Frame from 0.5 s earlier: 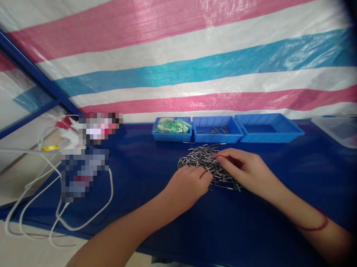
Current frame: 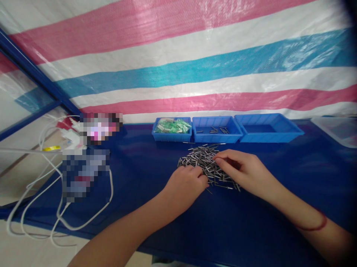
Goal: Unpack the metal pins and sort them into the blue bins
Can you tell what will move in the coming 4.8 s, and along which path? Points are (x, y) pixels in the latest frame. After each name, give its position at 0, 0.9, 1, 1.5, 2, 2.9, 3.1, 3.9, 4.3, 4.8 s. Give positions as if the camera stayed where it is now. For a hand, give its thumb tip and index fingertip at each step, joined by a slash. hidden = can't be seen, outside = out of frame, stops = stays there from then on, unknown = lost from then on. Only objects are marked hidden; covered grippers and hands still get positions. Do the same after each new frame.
left hand: (207, 185)/(201, 185) (201, 166)/(200, 169) (204, 166)/(203, 169) (216, 173)/(213, 177) (210, 169)/(208, 170) (180, 163)/(182, 165) (178, 166)/(181, 166) (181, 163)/(179, 164) (173, 155)/(173, 158) (215, 169)/(213, 168)
right hand: (217, 160)/(212, 161) (214, 167)/(209, 165) (211, 167)/(208, 165) (213, 170)/(210, 170) (217, 168)/(210, 169) (225, 148)/(221, 145) (222, 150)/(218, 148) (217, 156)/(212, 154) (217, 156)/(213, 155) (212, 168)/(212, 169)

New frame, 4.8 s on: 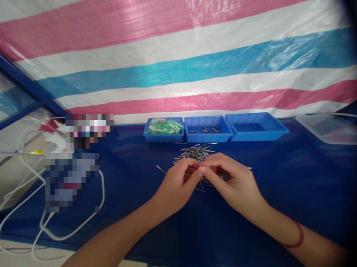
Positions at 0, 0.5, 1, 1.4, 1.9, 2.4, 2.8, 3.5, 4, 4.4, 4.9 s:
thin metal pin: hidden hidden hidden hidden hidden hidden hidden hidden hidden (185, 161) (198, 170)
left hand: (205, 171)/(204, 170) (206, 172)/(205, 178) (197, 166)/(195, 163) (167, 193)/(161, 185) (182, 180)/(178, 178) (183, 174)/(180, 173) (180, 173)/(177, 174) (173, 172)/(173, 174) (175, 169)/(172, 171) (182, 164)/(183, 164) (204, 176)/(205, 176)
right hand: (202, 170)/(202, 171) (202, 170)/(199, 170) (205, 165)/(198, 168) (214, 125)/(216, 123) (211, 154)/(207, 150) (212, 157)/(208, 155) (209, 159)/(205, 158) (208, 161)/(204, 162) (207, 163)/(203, 163) (201, 170)/(198, 166) (202, 173)/(199, 175)

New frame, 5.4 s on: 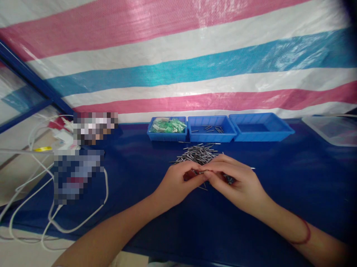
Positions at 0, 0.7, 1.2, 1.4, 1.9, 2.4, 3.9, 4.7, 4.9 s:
thin metal pin: (202, 172) (216, 124) hidden hidden hidden hidden hidden hidden hidden
thin metal pin: hidden hidden hidden hidden hidden (175, 159) (201, 168) (214, 119) hidden
left hand: (209, 177)/(206, 177) (178, 153)/(181, 151) (177, 163)/(177, 164) (176, 161)/(176, 164) (179, 167)/(182, 163) (173, 158)/(173, 160) (198, 169)/(202, 172) (152, 179)/(155, 168) (156, 178)/(159, 176)
right hand: (208, 174)/(201, 174) (219, 121)/(222, 131) (219, 148)/(215, 149) (220, 148)/(216, 150) (218, 152)/(214, 154) (214, 156)/(212, 160) (206, 173)/(200, 171) (216, 121)/(212, 119) (215, 126)/(213, 117)

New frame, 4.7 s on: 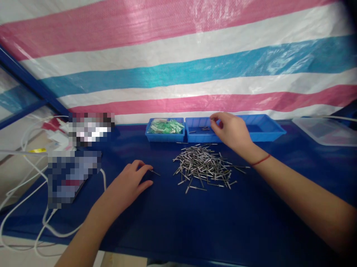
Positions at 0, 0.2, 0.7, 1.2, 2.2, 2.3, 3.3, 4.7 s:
left hand: (151, 180)/(153, 169) (155, 179)/(158, 177) (184, 167)/(184, 168) (189, 167)/(189, 155) (193, 179)/(192, 160) (193, 179)/(193, 160) (190, 174)/(193, 161) (184, 165)/(189, 161)
right hand: (212, 122)/(209, 120) (212, 127)/(210, 118) (215, 154)/(211, 152) (206, 167)/(203, 159) (207, 165)/(202, 161) (207, 165)/(202, 160) (209, 166)/(203, 162) (233, 185)/(239, 184)

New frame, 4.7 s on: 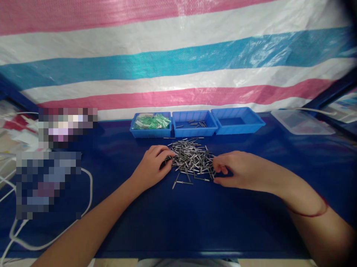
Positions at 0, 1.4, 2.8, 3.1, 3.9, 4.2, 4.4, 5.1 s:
left hand: (171, 162)/(175, 157) (186, 174)/(185, 173) (176, 169)/(182, 165) (180, 173)/(184, 171) (182, 176)/(186, 171) (191, 178)/(188, 173) (186, 172)/(185, 171) (184, 172)/(185, 170)
right hand: (217, 178)/(223, 176) (186, 175)/(185, 177) (202, 120)/(198, 116) (218, 165)/(214, 169) (205, 170)/(204, 178) (192, 172)/(189, 175) (192, 171)/(187, 172) (189, 174)/(187, 180)

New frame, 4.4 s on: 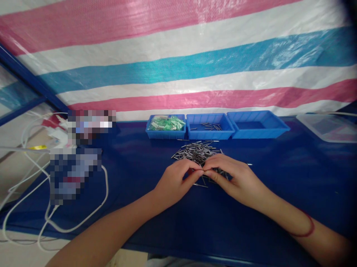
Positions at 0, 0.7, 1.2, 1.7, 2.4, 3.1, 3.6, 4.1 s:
left hand: (202, 173)/(201, 172) (201, 172)/(202, 171) (202, 173)/(204, 171) (203, 175)/(205, 176) (188, 164)/(192, 159) (247, 162)/(247, 165) (244, 160)/(244, 158) (245, 163)/(246, 164)
right hand: (209, 172)/(204, 173) (206, 175)/(204, 181) (204, 173)/(202, 174) (208, 179)/(210, 179) (214, 120)/(215, 118) (238, 136)/(234, 136) (238, 138)/(234, 139) (238, 138)/(233, 140)

